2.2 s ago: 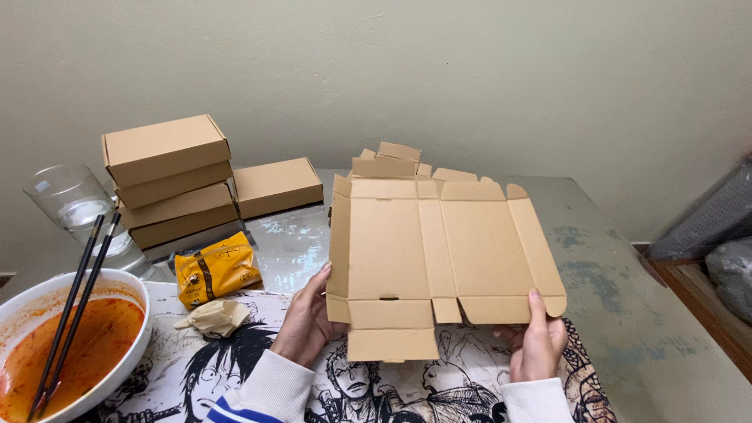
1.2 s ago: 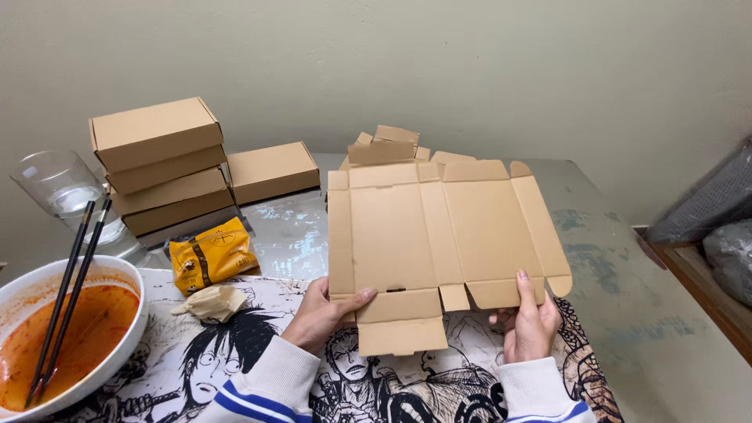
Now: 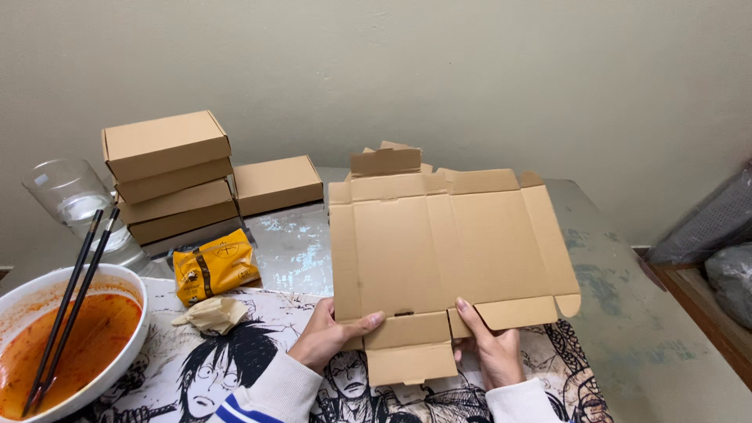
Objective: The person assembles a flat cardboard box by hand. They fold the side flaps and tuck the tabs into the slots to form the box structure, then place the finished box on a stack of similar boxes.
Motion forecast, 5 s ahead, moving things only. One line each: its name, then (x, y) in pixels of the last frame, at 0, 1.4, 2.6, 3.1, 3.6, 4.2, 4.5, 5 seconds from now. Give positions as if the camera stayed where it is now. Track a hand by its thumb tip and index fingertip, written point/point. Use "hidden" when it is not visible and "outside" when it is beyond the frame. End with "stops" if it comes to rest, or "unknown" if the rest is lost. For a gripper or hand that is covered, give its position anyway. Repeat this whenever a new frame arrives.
brown cardboard folding box: (435, 254) (422, 229) (402, 224) (426, 227) (411, 236) (414, 234) (431, 234) (430, 234)
left hand: (382, 323)/(379, 303) (395, 310)/(390, 298) (401, 325)/(406, 324) (328, 281)/(380, 270) (382, 321)/(372, 304) (370, 304)/(359, 317) (382, 311)/(388, 300) (375, 305)/(383, 297)
right hand: (459, 309)/(464, 307) (443, 328)/(441, 319) (450, 324)/(438, 323) (485, 302)/(465, 305) (476, 307)/(477, 307) (478, 304)/(491, 289) (484, 307)/(502, 293) (487, 303)/(495, 287)

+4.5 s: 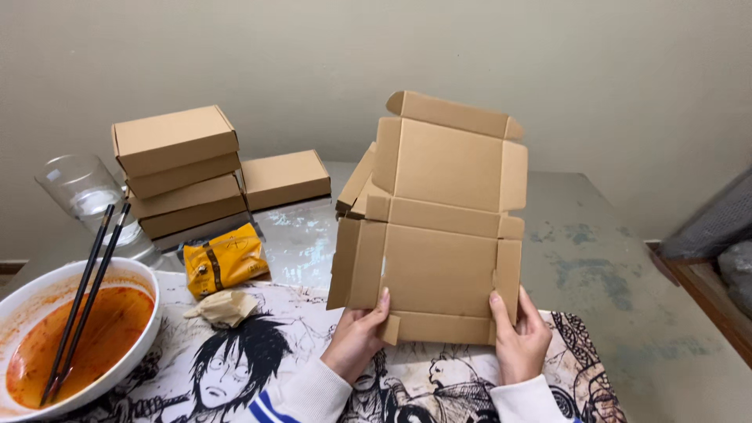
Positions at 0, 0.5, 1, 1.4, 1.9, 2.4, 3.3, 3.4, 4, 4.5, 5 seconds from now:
brown cardboard folding box: (441, 229) (440, 229) (446, 234) (418, 241) (425, 241) (431, 259) (433, 310) (434, 314) (433, 319) (433, 324) (431, 331)
left hand: (391, 305)/(397, 295) (384, 300)/(392, 291) (365, 283)/(364, 268) (362, 292)/(358, 269) (374, 288)/(364, 268) (368, 309)/(368, 278) (387, 329)/(388, 280) (387, 331)/(391, 279) (370, 300)/(368, 281) (366, 298)/(374, 284) (368, 309)/(368, 280)
right hand: (494, 303)/(512, 288) (497, 298)/(505, 283) (500, 296)/(509, 282) (471, 305)/(481, 280) (473, 305)/(481, 288) (504, 317)/(497, 305) (501, 318)/(491, 296) (500, 314)/(495, 297) (518, 313)/(525, 290) (514, 320)/(520, 290) (524, 310)/(521, 282)

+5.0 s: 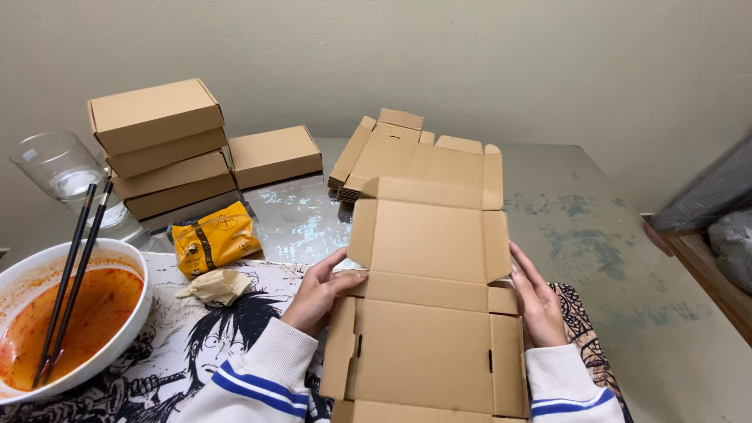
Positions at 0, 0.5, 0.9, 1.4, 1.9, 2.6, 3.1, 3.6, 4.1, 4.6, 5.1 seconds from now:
brown cardboard folding box: (425, 301) (422, 306) (420, 308) (411, 318) (391, 308) (420, 347) (417, 356) (417, 336) (422, 331) (429, 331) (422, 324)
left hand: (362, 281)/(361, 253) (361, 268)/(365, 250) (358, 259)/(367, 255) (361, 270)/(357, 254) (322, 261)/(323, 255) (376, 290)/(374, 272) (370, 284)/(358, 244) (368, 283)/(370, 247) (365, 258)/(369, 262) (376, 262)/(368, 240) (374, 244)/(374, 240)
right hand: (517, 277)/(515, 251) (511, 272)/(503, 248) (491, 277)/(492, 259) (476, 286)/(472, 270) (507, 281)/(471, 273) (496, 294)/(498, 262) (486, 297)/(478, 265) (483, 288)/(475, 268) (487, 285)/(490, 257) (493, 274)/(499, 260) (479, 266)/(485, 261)

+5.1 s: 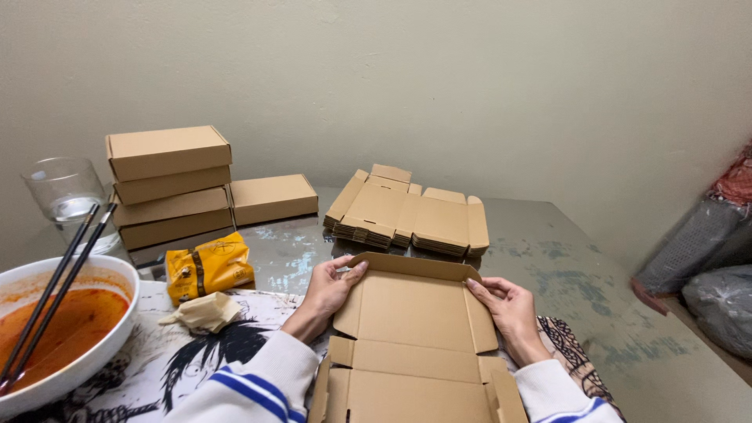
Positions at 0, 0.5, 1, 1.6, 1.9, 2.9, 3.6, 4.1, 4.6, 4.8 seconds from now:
brown cardboard folding box: (415, 350) (414, 341) (411, 350) (414, 294) (399, 270) (436, 293) (383, 250) (388, 237) (426, 239) (431, 244)
left hand: (367, 268)/(367, 265) (367, 265)/(371, 261) (370, 268)/(370, 257) (329, 254)/(305, 243) (317, 249)/(301, 239) (381, 298)/(400, 260) (346, 254)/(344, 261) (358, 254)/(352, 254) (394, 294)/(392, 242) (391, 302)/(400, 250)
right hand: (468, 288)/(474, 285) (474, 284)/(479, 283) (469, 280)/(468, 269) (519, 258)/(501, 266) (527, 264)/(512, 263) (451, 301)/(446, 275) (463, 287)/(490, 250) (458, 284)/(474, 249) (449, 290)/(461, 243) (477, 276)/(467, 262)

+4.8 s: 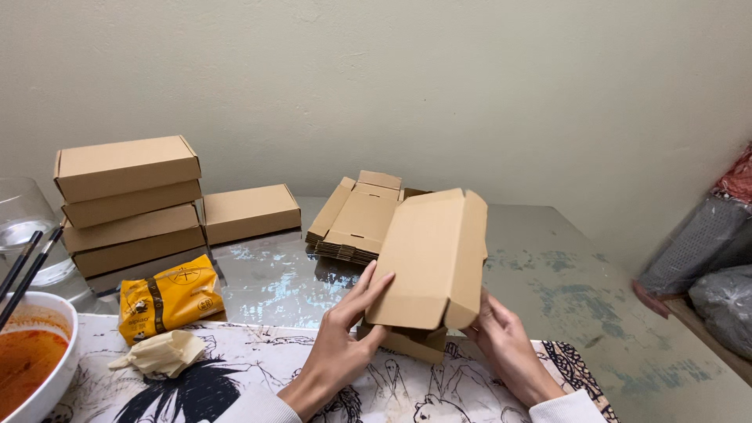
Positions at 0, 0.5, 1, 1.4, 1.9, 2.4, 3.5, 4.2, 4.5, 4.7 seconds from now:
brown cardboard folding box: (425, 268) (429, 270) (430, 279) (424, 274) (424, 276) (408, 265) (414, 245) (411, 242) (433, 231) (453, 252)
left hand: (380, 338)/(390, 277) (401, 350)/(404, 286) (414, 353)/(405, 287) (391, 346)/(398, 287) (393, 332)/(392, 289) (368, 302)/(376, 298) (373, 303)/(385, 304) (369, 298)/(392, 309) (381, 311)/(377, 274) (396, 323)/(356, 271)
right hand: (478, 305)/(466, 285) (478, 307)/(486, 269) (475, 304)/(471, 280) (468, 308)/(470, 280) (468, 313)/(474, 271) (450, 320)/(463, 275) (453, 320)/(473, 263) (467, 310)/(469, 270) (458, 311)/(470, 270) (444, 326)/(449, 298)

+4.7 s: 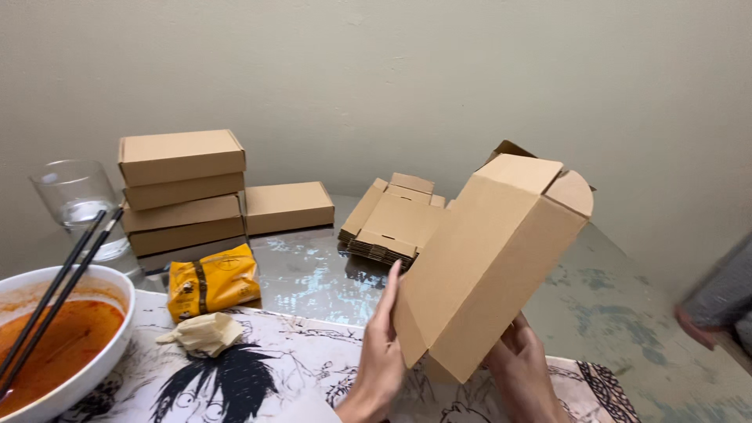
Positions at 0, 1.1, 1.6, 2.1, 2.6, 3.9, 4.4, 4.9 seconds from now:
brown cardboard folding box: (491, 261) (448, 280) (451, 269) (482, 298) (470, 350) (462, 328) (502, 275) (480, 272)
left hand: (431, 327)/(392, 272) (415, 325)/(416, 331) (419, 320)/(413, 330) (420, 307)/(429, 314) (402, 320)/(395, 326) (398, 288)/(393, 291) (430, 320)/(398, 262) (417, 325)/(437, 304)
right hand: (477, 335)/(483, 307) (432, 379)/(444, 329) (434, 377)/(441, 359) unknown

